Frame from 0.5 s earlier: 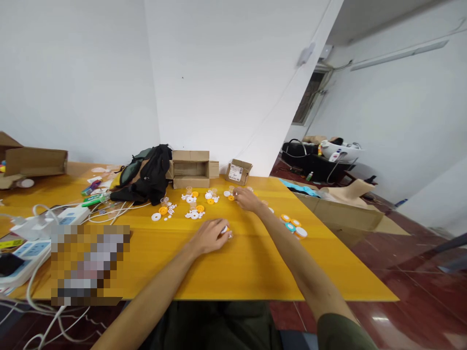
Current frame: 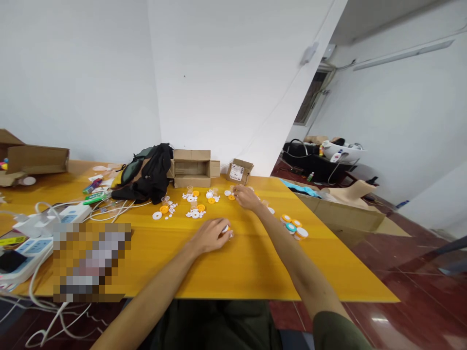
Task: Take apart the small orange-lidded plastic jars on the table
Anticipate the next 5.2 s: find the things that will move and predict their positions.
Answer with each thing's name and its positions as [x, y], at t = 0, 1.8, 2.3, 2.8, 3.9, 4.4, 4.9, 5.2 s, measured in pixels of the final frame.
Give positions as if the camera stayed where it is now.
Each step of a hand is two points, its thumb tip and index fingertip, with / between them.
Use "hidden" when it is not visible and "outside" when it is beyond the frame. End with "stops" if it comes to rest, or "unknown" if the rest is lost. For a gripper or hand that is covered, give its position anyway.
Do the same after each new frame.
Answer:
left hand: [228, 232]/[230, 233] [227, 230]/[230, 229] [228, 234]/[229, 229] [227, 231]/[227, 226] [229, 229]/[224, 225] stops

